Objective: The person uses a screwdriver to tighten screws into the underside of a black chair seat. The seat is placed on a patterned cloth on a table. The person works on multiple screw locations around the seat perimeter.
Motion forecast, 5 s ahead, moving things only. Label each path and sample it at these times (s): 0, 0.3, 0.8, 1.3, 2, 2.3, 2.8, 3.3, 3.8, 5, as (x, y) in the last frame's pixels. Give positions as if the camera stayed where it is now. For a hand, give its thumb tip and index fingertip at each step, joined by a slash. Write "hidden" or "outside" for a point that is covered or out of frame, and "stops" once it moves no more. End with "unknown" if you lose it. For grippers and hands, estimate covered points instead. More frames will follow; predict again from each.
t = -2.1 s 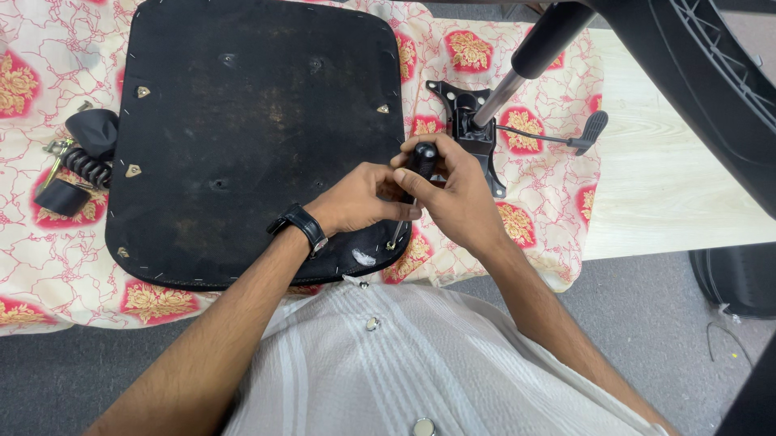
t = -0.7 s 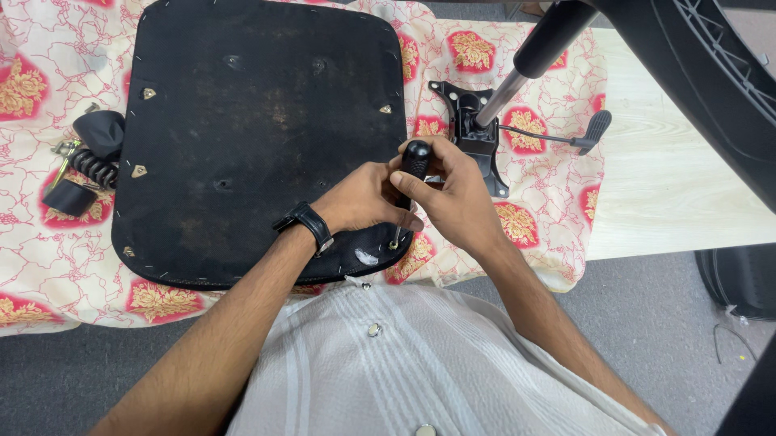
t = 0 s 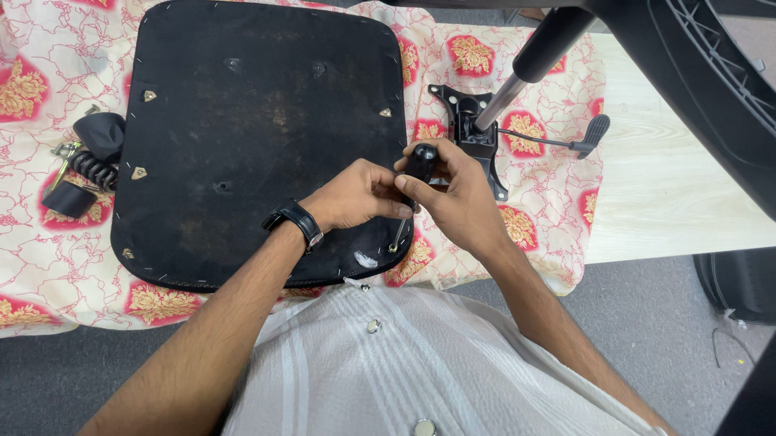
black-handled screwdriver: (416, 183) (414, 182) (415, 180) (412, 181) (413, 183) (415, 186) (414, 189) (429, 187) (414, 161) (405, 156)
left hand: (410, 215)/(413, 201) (414, 218)/(413, 201) (418, 217)/(413, 200) (417, 224)/(404, 205) (420, 225)/(414, 202) (419, 226)/(416, 207) (419, 226)/(413, 205) (386, 266)/(394, 246) (401, 253)/(392, 246) (393, 258)/(376, 253)
right hand: (400, 181)/(407, 156) (399, 179)/(403, 154) (398, 175)/(405, 151) (400, 175)/(405, 149) (401, 179)/(403, 153) (401, 182)/(402, 154) (403, 188)/(404, 155) (422, 173)/(425, 149) (408, 159)/(411, 133) (399, 144)/(408, 122)

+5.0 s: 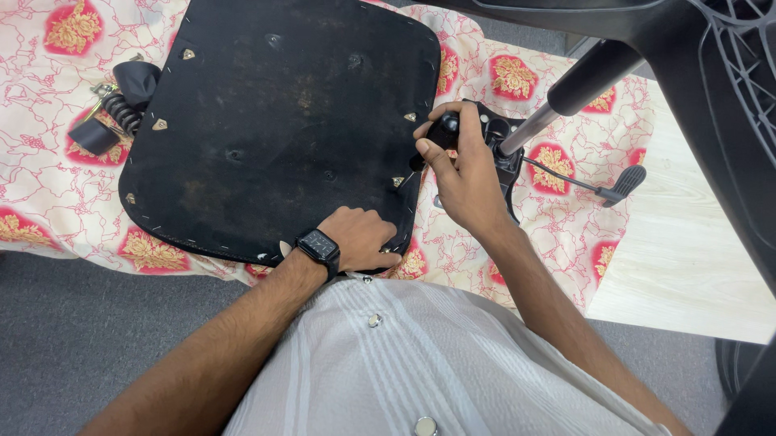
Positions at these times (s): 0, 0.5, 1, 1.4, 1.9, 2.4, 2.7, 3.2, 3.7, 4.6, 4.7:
left hand: (393, 254)/(376, 247) (390, 259)/(378, 245) (389, 253)/(389, 246) (390, 253)/(390, 242) (394, 251)/(389, 245) (390, 250)/(386, 247) (385, 256)/(381, 243) (391, 258)/(381, 247) (394, 257)/(379, 245) (315, 158)/(316, 164) (269, 139)/(273, 143)

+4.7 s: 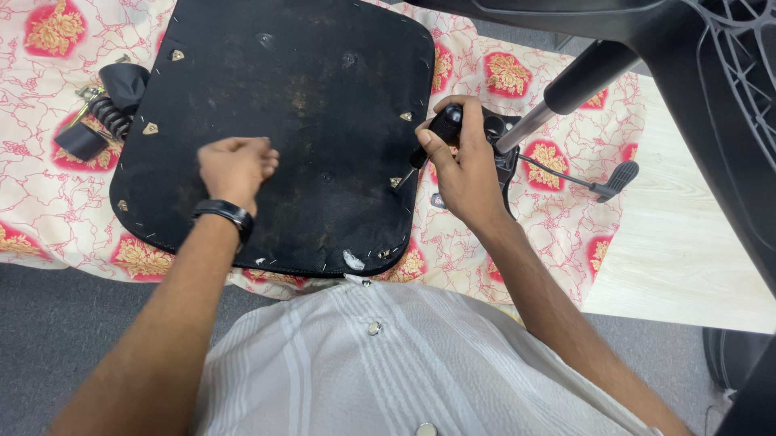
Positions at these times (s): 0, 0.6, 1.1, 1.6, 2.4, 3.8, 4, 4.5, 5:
black-handled screwdriver: (428, 145) (462, 125) (439, 142) (431, 139) (426, 136) (412, 167) (416, 142) (418, 128) (424, 134)
left hand: (264, 140)/(268, 144) (307, 133)/(323, 140) (392, 194)/(391, 177) (399, 186)/(397, 177) (401, 183)/(397, 179) (397, 177)/(391, 176) (397, 177)/(391, 175) (393, 185)/(395, 172) (400, 179)/(395, 174)
right hand: (422, 131)/(439, 112) (461, 107)/(478, 89) (435, 130)/(449, 105) (426, 129)/(437, 104) (414, 137)/(428, 109) (399, 188)/(394, 167) (399, 143)/(416, 114) (421, 129)/(415, 88) (406, 118)/(433, 94)

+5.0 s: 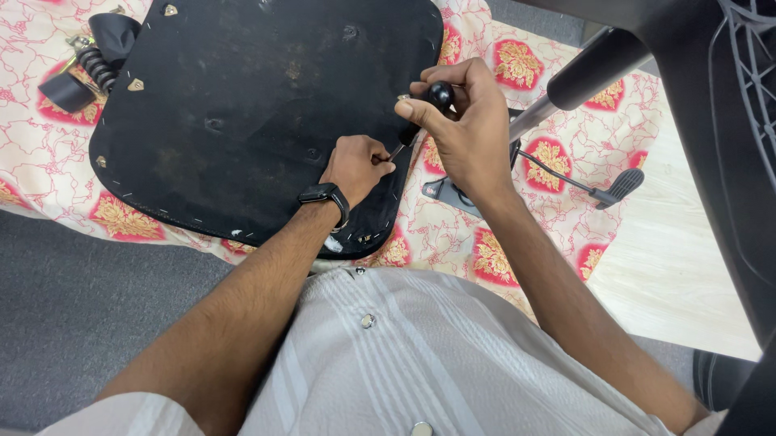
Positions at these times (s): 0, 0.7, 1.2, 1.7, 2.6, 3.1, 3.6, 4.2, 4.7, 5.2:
black-handled screwdriver: (418, 121) (413, 119) (423, 124) (427, 132) (413, 124) (418, 122) (418, 121) (419, 120) (438, 150) (439, 136)
left hand: (392, 167)/(386, 161) (393, 171)/(385, 170) (393, 175)/(386, 173) (392, 173)/(386, 174) (391, 171)/(383, 174) (390, 175)/(384, 175) (395, 175)/(381, 172) (404, 174)/(389, 175) (407, 187)/(393, 183) (405, 180)/(393, 174)
right hand: (401, 102)/(431, 79) (407, 105)/(417, 77) (420, 110)/(432, 87) (415, 105)/(432, 89) (411, 109)/(422, 87) (413, 108)/(428, 85) (423, 107)/(437, 68) (430, 102)/(427, 76) (418, 113)/(434, 84) (436, 104)/(471, 122)

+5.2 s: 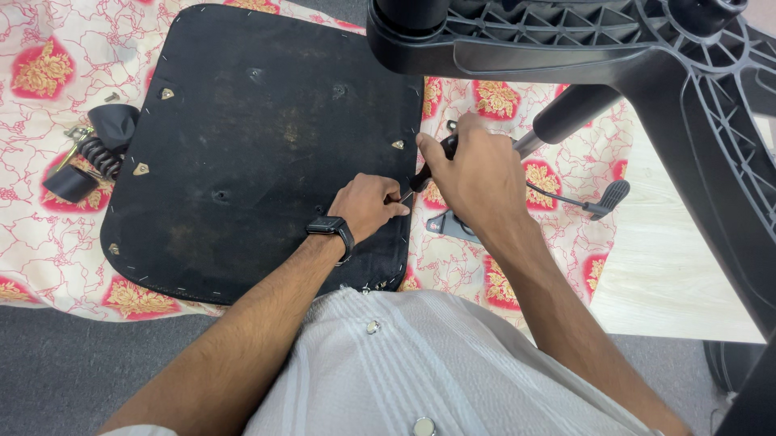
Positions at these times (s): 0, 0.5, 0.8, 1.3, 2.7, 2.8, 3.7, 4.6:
black-handled screwdriver: (432, 167) (424, 158) (419, 164) (408, 156) (412, 156) (412, 155) (414, 161) (414, 162)
left hand: (406, 209)/(394, 205) (395, 209)/(391, 203) (396, 212)/(399, 191) (402, 193)/(398, 189) (422, 185)/(404, 173) (424, 180)/(407, 176) (421, 183)/(411, 174) (429, 190)/(414, 162)
right hand: (425, 140)/(460, 151) (424, 144)/(455, 147) (417, 163)/(425, 144) (407, 154)/(406, 119) (426, 142)/(419, 120) (426, 143)/(417, 117) (413, 151)/(411, 122) (405, 151)/(413, 135)

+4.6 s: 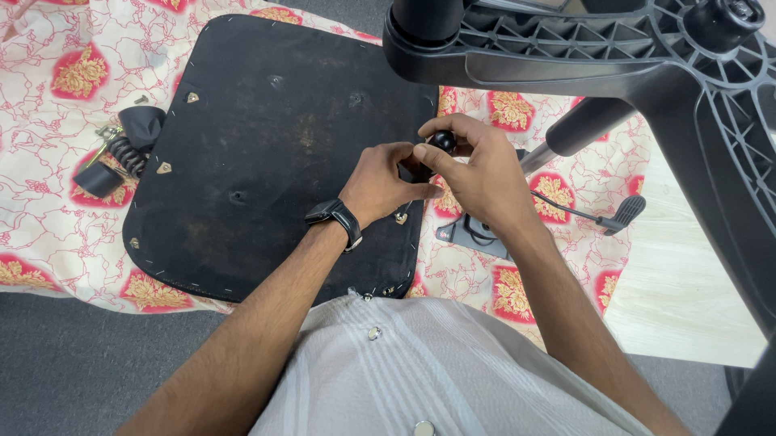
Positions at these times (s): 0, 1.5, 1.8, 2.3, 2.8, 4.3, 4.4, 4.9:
left hand: (442, 192)/(428, 164) (432, 186)/(424, 169) (430, 189)/(421, 170) (433, 187)/(425, 173) (434, 186)/(424, 173) (432, 186)/(425, 177) (430, 189)/(418, 173) (427, 193)/(410, 170)
right hand: (420, 153)/(427, 137) (434, 150)/(430, 122) (430, 150)/(424, 123) (427, 152)/(427, 119) (426, 154)/(427, 121) stops

